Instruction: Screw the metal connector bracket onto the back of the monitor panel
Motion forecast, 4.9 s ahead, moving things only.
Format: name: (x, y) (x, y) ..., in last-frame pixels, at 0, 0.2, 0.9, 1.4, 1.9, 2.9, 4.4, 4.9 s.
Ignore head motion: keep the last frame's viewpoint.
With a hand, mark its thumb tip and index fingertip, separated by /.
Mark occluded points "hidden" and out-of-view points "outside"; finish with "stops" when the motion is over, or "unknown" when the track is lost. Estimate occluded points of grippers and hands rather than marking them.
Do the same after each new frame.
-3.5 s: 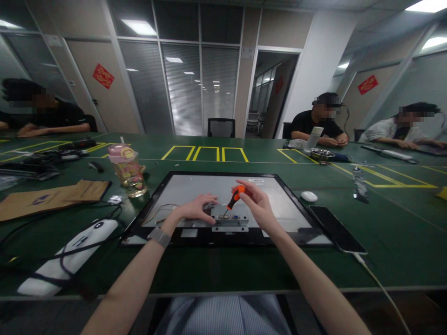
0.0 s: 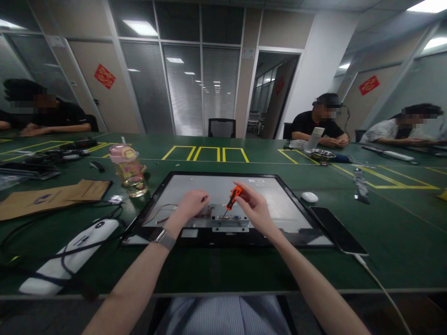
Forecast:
left hand: (211, 198)/(208, 202) (207, 200)/(210, 200) (209, 205)/(211, 204) (208, 204)/(212, 203) (216, 200)/(216, 206) (214, 224)/(219, 205) stops
right hand: (238, 198)/(234, 183) (237, 198)/(234, 185) (238, 197)/(235, 183) (242, 193)/(237, 182) (242, 194)/(236, 183) (242, 195)/(235, 182) (242, 195)/(236, 192) (241, 195)/(234, 186)

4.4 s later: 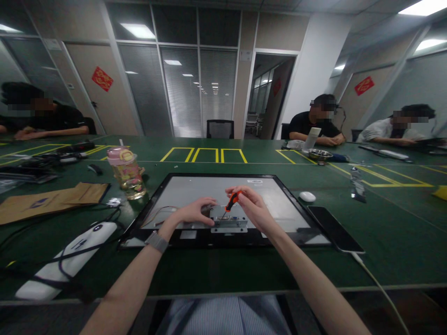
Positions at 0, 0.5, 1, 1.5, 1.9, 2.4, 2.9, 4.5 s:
right hand: (240, 195)/(234, 193) (238, 196)/(232, 186) (238, 196)/(233, 186) (235, 199)/(234, 192) (239, 194)/(233, 186) (241, 194)/(234, 190) (239, 196)/(231, 184) (240, 194)/(235, 189)

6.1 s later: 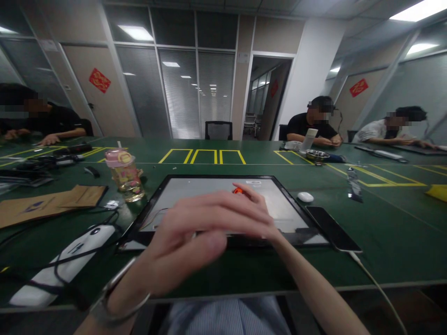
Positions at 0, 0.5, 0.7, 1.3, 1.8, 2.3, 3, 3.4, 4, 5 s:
orange and black screwdriver: (237, 192) (231, 203) stops
left hand: (202, 248)/(222, 236) (216, 210)/(216, 200) (218, 218)/(219, 206) (214, 225)/(218, 206) stops

